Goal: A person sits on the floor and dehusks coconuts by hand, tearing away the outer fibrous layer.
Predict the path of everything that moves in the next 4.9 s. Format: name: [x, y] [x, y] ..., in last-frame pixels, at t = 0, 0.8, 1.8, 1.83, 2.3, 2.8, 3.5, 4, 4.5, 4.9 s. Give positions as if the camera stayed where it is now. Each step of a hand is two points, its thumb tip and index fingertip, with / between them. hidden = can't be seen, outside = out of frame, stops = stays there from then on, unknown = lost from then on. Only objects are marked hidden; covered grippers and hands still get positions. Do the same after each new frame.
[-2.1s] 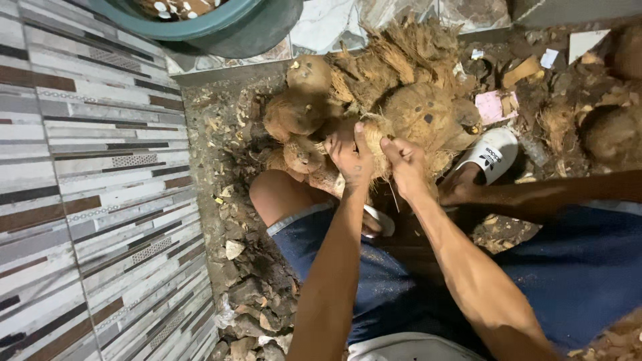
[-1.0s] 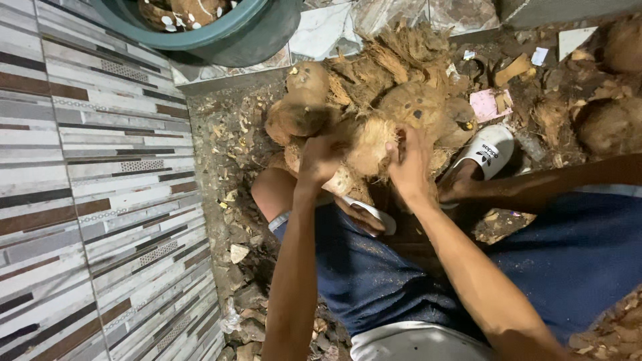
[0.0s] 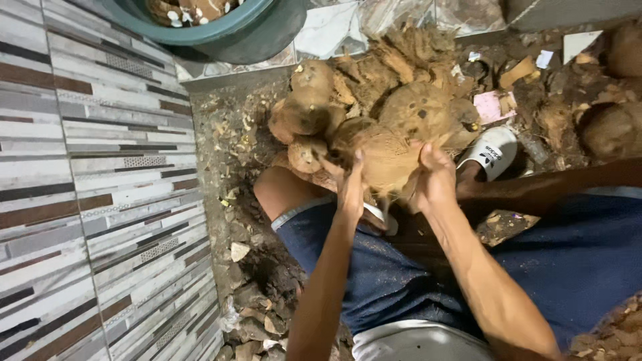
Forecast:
partly husked fibrous coconut: [383, 162] [424, 192] [373, 153] [370, 151] [363, 135] [375, 130] [371, 129] [373, 120] [370, 131] [374, 126]
left hand: [364, 142]/[325, 145] [424, 169]/[401, 147] [394, 173]/[350, 151] [384, 168]/[344, 149] [358, 129]/[336, 129] [394, 125]/[374, 111] [379, 116]/[365, 115] [385, 111]/[369, 101] [382, 123]/[361, 120] [387, 117]/[368, 105]
right hand: [428, 148]/[418, 150] [468, 202]/[460, 228] [422, 155]/[411, 160] [415, 153]/[408, 160] [393, 147]/[393, 151] [385, 161]/[405, 156] [383, 160]/[384, 173] [385, 158]/[383, 170] [387, 156]/[387, 172] [384, 164]/[381, 165]

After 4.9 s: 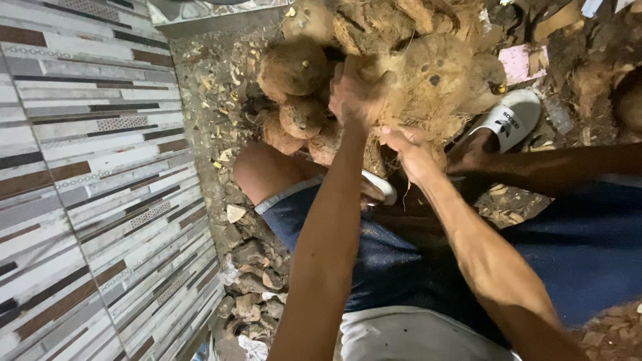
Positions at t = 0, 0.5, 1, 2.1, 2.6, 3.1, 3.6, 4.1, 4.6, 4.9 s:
partly husked fibrous coconut: [375, 88] [381, 86] [375, 88] [378, 94] [388, 94] [370, 99] [369, 81] [370, 94] [378, 89] [379, 96]
left hand: [391, 77]/[369, 60] [405, 67]/[363, 57] [387, 77]/[367, 67] [387, 72]/[367, 62] [418, 76]/[368, 63] [381, 84]/[354, 76] [381, 72]/[347, 66] [399, 79]/[352, 83] [406, 84]/[367, 76] [406, 94]/[356, 66]
right hand: [383, 135]/[380, 134] [394, 102]/[404, 144] [384, 130]/[384, 133] [378, 144]/[379, 156] [390, 141]/[389, 154] [380, 139]/[387, 159] [377, 139]/[383, 151] [381, 148]/[378, 157] [383, 149]/[378, 147] [383, 161]/[379, 155]

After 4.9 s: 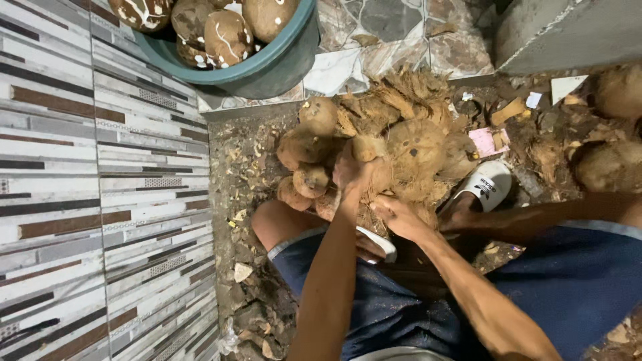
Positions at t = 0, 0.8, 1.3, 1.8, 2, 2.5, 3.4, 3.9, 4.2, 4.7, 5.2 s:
large strip of coconut husk: hidden hidden hidden hidden hidden [417, 204] [431, 120] [432, 108] stops
left hand: [388, 160]/[351, 142] [378, 157]/[348, 147] [381, 149]/[350, 146] [385, 159]/[345, 153] [368, 151]/[343, 149] [375, 156]/[339, 151] [381, 166]/[340, 158] [381, 174]/[338, 166] [380, 179]/[340, 165] [382, 170]/[340, 162] [386, 189]/[341, 163]
right hand: [376, 214]/[372, 210] [369, 192]/[373, 212] [376, 192]/[375, 203] [377, 196]/[372, 203] [375, 209]/[372, 226] [417, 208]/[414, 208] [426, 135]/[442, 102] [393, 96]/[388, 55] [371, 115]/[371, 88] [362, 111]/[368, 94] [373, 162]/[372, 158]

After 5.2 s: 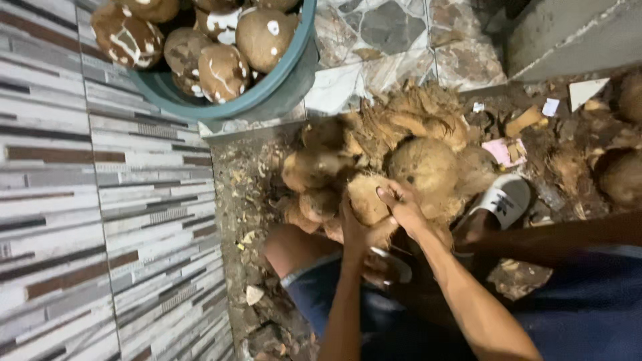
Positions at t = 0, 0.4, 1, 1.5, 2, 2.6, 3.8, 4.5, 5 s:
partly husked fibrous coconut: [371, 203] [370, 205] [371, 214] [372, 211] [374, 210] [375, 212] [367, 207] [362, 210] [351, 210]
left hand: [397, 224]/[348, 195] [397, 228]/[354, 193] [377, 207]/[358, 190] [378, 203]/[368, 193] [373, 201]/[367, 193] [375, 202]/[369, 192] [351, 181]/[353, 186] [352, 190]/[354, 198] [329, 200]/[336, 199]
right hand: [383, 193]/[380, 187] [393, 200]/[392, 190] [379, 226]/[382, 187] [395, 185]/[394, 201] [391, 175]/[385, 201] [393, 177]/[393, 208] [390, 180]/[376, 179] [377, 190]/[369, 205] [390, 191]/[387, 205]

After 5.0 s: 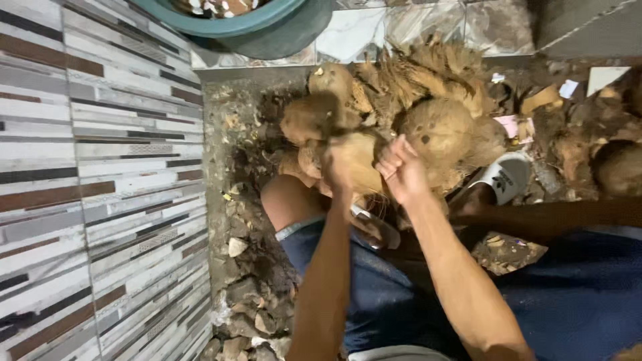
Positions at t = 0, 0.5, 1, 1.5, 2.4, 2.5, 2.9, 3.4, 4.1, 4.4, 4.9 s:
partly husked fibrous coconut: [355, 162] [376, 167] [376, 164] [375, 160] [384, 159] [385, 158] [390, 159] [383, 158] [387, 160] [383, 162] [382, 156]
left hand: [333, 149]/[340, 150] [381, 139]/[364, 140] [377, 142]/[373, 149] [390, 138]/[365, 137] [399, 139]/[373, 140] [396, 141]/[371, 143] [411, 140]/[374, 142] [404, 139]/[374, 136] [395, 137]/[370, 136] [413, 159]/[375, 140] [397, 144]/[364, 138]
right hand: [407, 141]/[402, 155] [388, 152]/[384, 149] [396, 156]/[390, 172] [408, 157]/[402, 180] [400, 171]/[395, 189] [394, 170]/[398, 185] [407, 169]/[406, 195] [396, 172]/[397, 191] [393, 186]/[391, 204] [402, 156]/[393, 179] [392, 197]/[392, 209]

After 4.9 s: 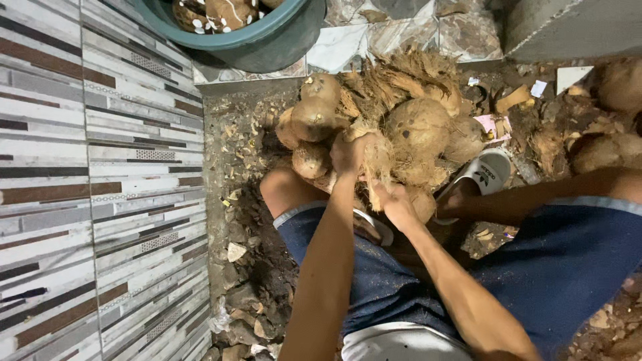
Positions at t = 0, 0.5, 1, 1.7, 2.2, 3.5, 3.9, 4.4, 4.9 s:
partly husked fibrous coconut: [367, 152] [365, 154] [375, 150] [377, 160] [368, 159] [370, 146] [370, 148] [371, 143] [372, 138]
small clump of husk fibers: hidden hidden hidden hidden [396, 200] [430, 170] [433, 122] [412, 38] [398, 70]
left hand: [378, 139]/[351, 138] [387, 147]/[357, 142] [386, 128]/[362, 133] [402, 154]/[359, 135] [379, 137]/[361, 138] [380, 130]/[352, 130] [379, 141]/[355, 139] [380, 133]/[353, 130] [378, 131]/[351, 132]
right hand: [377, 190]/[378, 203] [376, 155]/[370, 183] [377, 193]/[385, 201] [391, 184]/[392, 186] [389, 208]/[389, 207] [425, 184]/[427, 173] [419, 140]/[433, 120] [413, 43]/[429, 35] [367, 98]/[385, 76]

